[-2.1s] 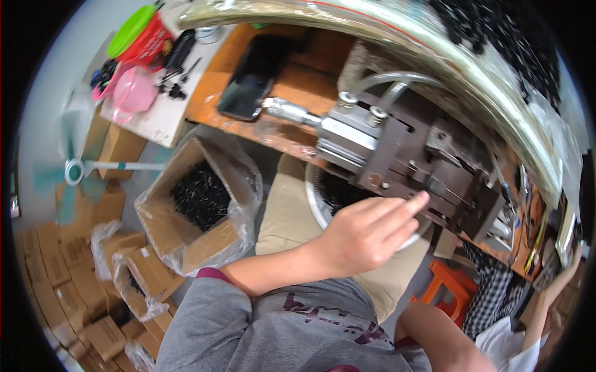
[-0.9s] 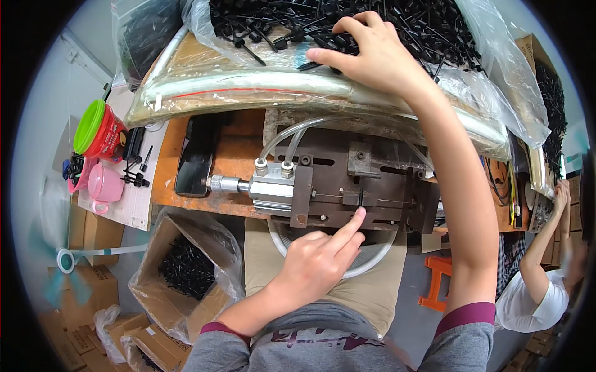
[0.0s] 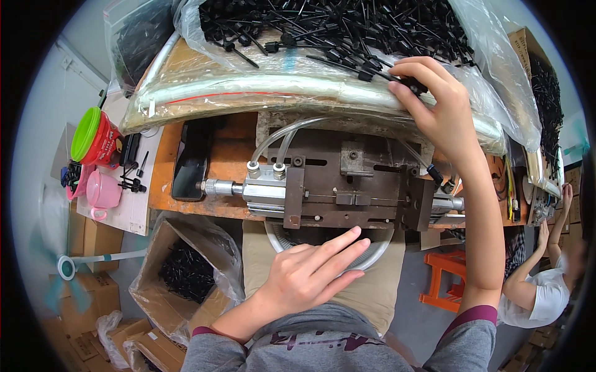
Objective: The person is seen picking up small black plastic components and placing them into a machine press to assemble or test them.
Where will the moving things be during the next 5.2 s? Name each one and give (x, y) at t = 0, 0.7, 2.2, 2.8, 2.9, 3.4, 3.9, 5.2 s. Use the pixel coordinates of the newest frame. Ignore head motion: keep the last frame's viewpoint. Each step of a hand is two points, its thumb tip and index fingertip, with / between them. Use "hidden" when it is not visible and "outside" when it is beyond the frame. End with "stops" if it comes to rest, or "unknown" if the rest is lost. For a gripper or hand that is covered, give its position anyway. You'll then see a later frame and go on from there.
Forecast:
bunch of black plastic stems: (402, 80) (373, 201) (342, 242) (308, 237) (307, 236) (317, 237) (311, 232) hidden
black plastic stem: hidden hidden (370, 250) (353, 196) (354, 196) (352, 211) hidden hidden
left hand: (354, 273)/(360, 242) (389, 243)/(346, 152) (349, 244)/(357, 237) (307, 234)/(321, 254) (306, 233)/(320, 253) (322, 246)/(335, 247) (312, 242)/(329, 247) (325, 250)/(322, 206)
right hand: (397, 85)/(397, 68) (379, 207)/(365, 181) (367, 283)/(368, 259) (352, 241)/(353, 231) (353, 242)/(354, 232) (339, 301)/(341, 273) (353, 251)/(358, 238) (355, 246)/(357, 234)

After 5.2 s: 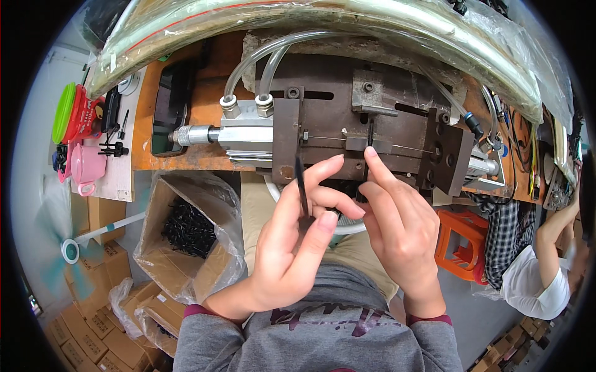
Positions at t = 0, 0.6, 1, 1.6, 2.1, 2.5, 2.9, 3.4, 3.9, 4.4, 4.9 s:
black plastic stem: (303, 189) (321, 151) (362, 149) (370, 136) (372, 143) hidden hidden hidden hidden hidden hidden
bunch of black plastic stems: hidden hidden hidden outside (497, 38) (422, 177) (434, 188) (440, 199) (433, 203) (406, 200) (438, 193)
black plastic stem: hidden hidden hidden hidden hidden (387, 169) (372, 166) (368, 143) hidden hidden hidden
black plastic stem: hidden hidden hidden hidden hidden hidden hidden hidden (382, 168) (363, 263) (363, 263)
black plastic stem: hidden hidden hidden hidden hidden hidden hidden hidden hidden (380, 189) (366, 151)
left hand: (331, 216)/(327, 154) (299, 220)/(302, 166) (359, 213)/(363, 190) (361, 198)/(363, 182) (367, 217)/(368, 196) (383, 227)/(392, 198) (359, 221)/(373, 197) (354, 204)/(362, 183) (358, 215)/(370, 200) (374, 235)/(381, 210) (350, 212)/(361, 192)
right hand: (369, 206)/(373, 192) (369, 167)/(390, 137) outside (433, 1)/outside (491, 27)/(468, 14) (398, 188)/(390, 160) (419, 190)/(405, 174) (439, 196)/(417, 196) (425, 199)/(410, 199) (388, 204)/(374, 202) (422, 201)/(403, 213)

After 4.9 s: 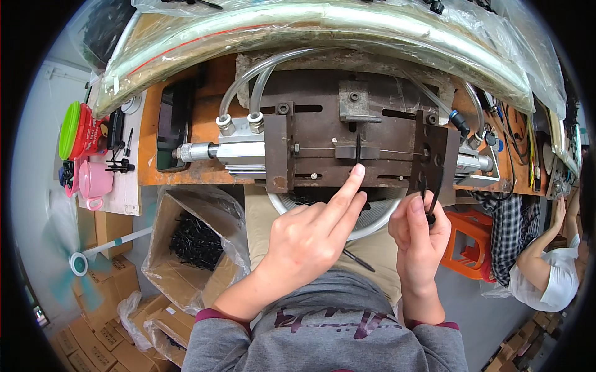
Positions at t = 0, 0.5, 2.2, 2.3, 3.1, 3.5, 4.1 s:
bunch of black plastic stems: (429, 193) (447, 227) hidden hidden hidden hidden hidden
black plastic stem: (356, 259) (356, 259) (356, 259) (356, 259) (356, 259) (372, 231) (384, 236)
black plastic stem: hidden hidden (448, 224) (429, 228) (359, 149) (358, 148) hidden
left hand: (345, 217)/(355, 197) (355, 212)/(362, 192) (376, 248)/(386, 233) (380, 255)/(389, 240) (346, 208)/(355, 188) (352, 218)/(361, 191) (355, 280)/(366, 261)
right hand: (413, 202)/(396, 215) (451, 214)/(424, 205) (439, 237)/(388, 200) (430, 236)/(375, 206) (442, 230)/(406, 205) (386, 243)/(390, 221) (412, 209)/(398, 208)

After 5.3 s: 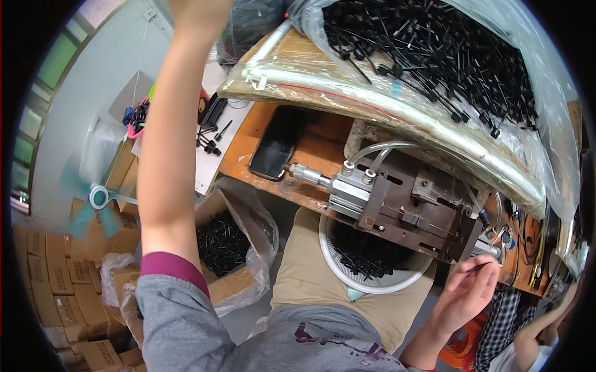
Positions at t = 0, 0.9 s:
left hand: outside (200, 147)/(191, 140)
right hand: (495, 268)/(482, 258) (455, 267)/(457, 256)

